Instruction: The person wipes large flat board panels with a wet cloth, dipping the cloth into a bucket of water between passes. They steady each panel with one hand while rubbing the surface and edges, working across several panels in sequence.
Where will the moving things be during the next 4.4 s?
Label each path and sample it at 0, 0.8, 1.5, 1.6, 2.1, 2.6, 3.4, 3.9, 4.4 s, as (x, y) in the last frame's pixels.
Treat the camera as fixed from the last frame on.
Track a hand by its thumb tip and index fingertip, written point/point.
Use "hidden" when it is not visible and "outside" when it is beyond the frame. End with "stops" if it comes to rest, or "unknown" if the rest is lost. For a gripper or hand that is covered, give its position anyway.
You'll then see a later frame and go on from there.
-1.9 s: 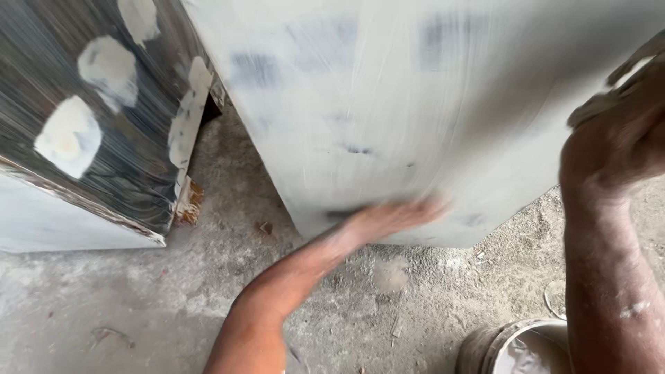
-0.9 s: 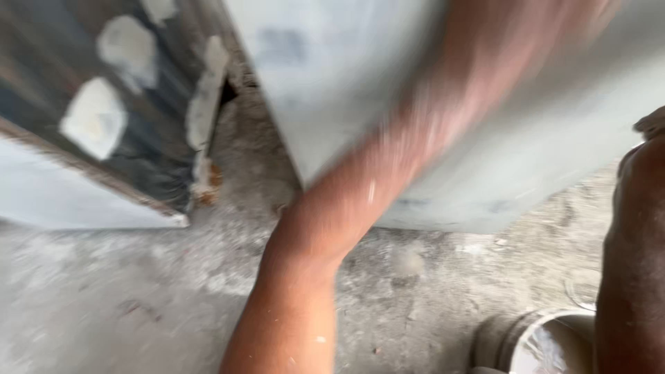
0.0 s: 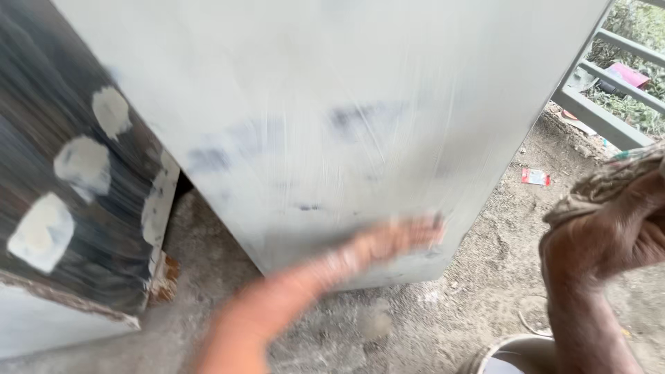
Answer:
beige wet cloth: (608, 182) (484, 178) hidden hidden hidden hidden outside hidden hidden
dark sandpaper piece: (439, 223) (439, 258) (439, 281) (468, 285) outside hidden hidden hidden hidden
left hand: (439, 219)/(479, 212) (218, 65)/(144, 12) (415, 280)/(447, 273) (449, 296)/(491, 291) outside outside outside unknown
right hand: (652, 177)/(621, 178) (473, 165)/(482, 160) (473, 283)/(473, 264) (457, 309)/(486, 272) outside outside outside unknown

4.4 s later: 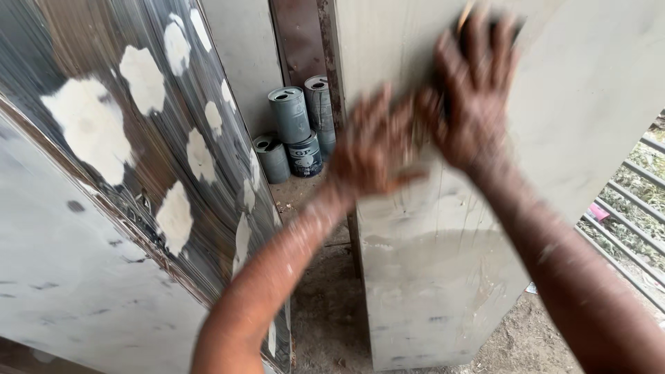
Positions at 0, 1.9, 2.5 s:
beige wet cloth: (407, 130) (517, 182) outside
dark sandpaper piece: (480, 47) hidden outside
left hand: (424, 181)/(423, 116) (630, 204)/(654, 148) (629, 36)/outside
right hand: (421, 107)/(439, 59) outside outside

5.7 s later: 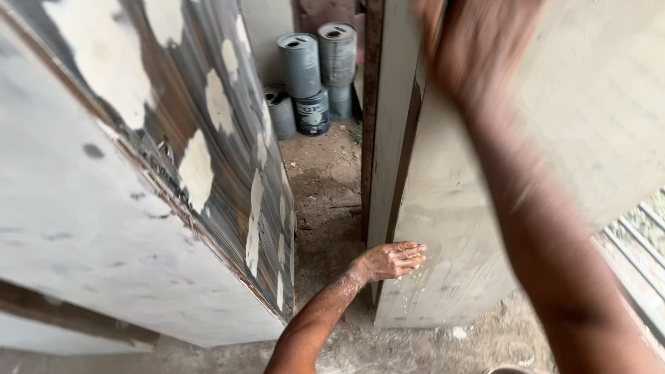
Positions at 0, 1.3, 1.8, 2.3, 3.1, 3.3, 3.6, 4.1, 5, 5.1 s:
beige wet cloth: (414, 264) (518, 103) (481, 175) (458, 220) (458, 211) (494, 168) (529, 121) outside outside outside
left hand: (405, 266)/(413, 264) (520, 96)/(539, 57) unknown

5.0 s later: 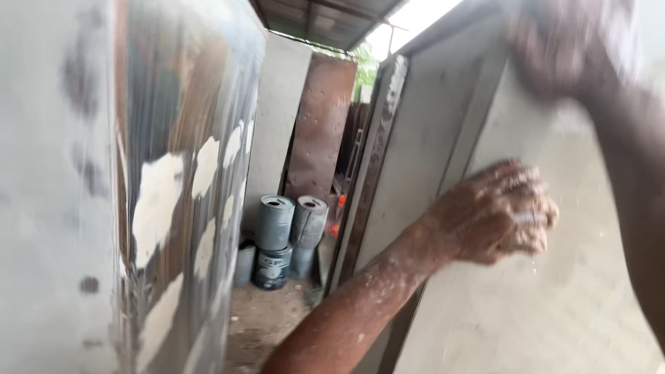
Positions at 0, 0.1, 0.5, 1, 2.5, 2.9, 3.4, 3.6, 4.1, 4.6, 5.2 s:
beige wet cloth: (532, 223) (528, 222) (525, 224) (517, 262) (479, 320) outside outside outside (552, 216) (509, 300) (503, 315)
dark sandpaper piece: hidden hidden hidden hidden hidden (567, 92) (549, 127) (432, 305) (440, 369) hidden hidden
left hand: (539, 251)/(546, 221) (537, 245)/(546, 213) (527, 239)/(546, 213) (507, 273)/(517, 263) (482, 340)/(486, 320) outside outside outside (550, 232)/(567, 205) (511, 319)/(528, 280) (492, 322)/(514, 300)
right hand: (512, 38)/(525, 24) (505, 29)/(518, 21) (505, 34)/(523, 7) (528, 38)/(548, 21) (469, 125)/(504, 67) (484, 139)/(503, 100) (474, 168)/(516, 133) (409, 303)/(419, 267) (397, 354)/(415, 322) outside/(445, 366) outside

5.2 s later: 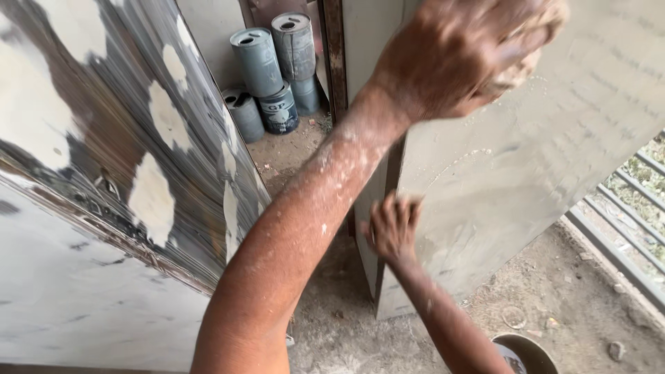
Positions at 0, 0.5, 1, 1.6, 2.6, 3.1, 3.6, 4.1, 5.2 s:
beige wet cloth: (528, 54) (482, 102) (600, 60) outside outside outside outside outside (525, 86)
dark sandpaper piece: hidden hidden hidden hidden hidden hidden outside (637, 111) hidden
left hand: (512, 70)/(545, 27) (480, 124)/(494, 98) (591, 66)/(630, 33) outside outside outside unknown
right hand: (376, 221)/(396, 198) (484, 183)/(520, 172) (597, 164)/(615, 164) (595, 128)/(637, 120) outside unknown

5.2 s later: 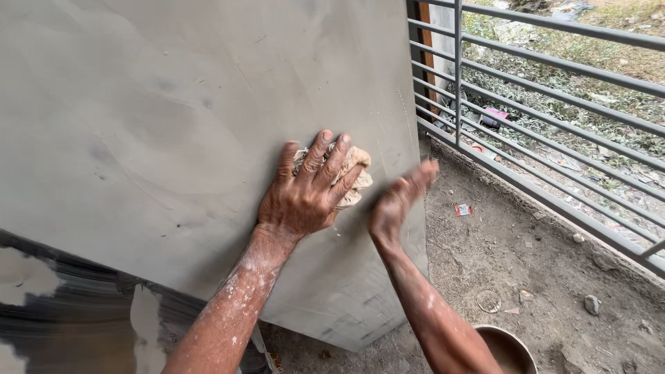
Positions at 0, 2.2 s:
right hand: (404, 194)/(429, 182) outside

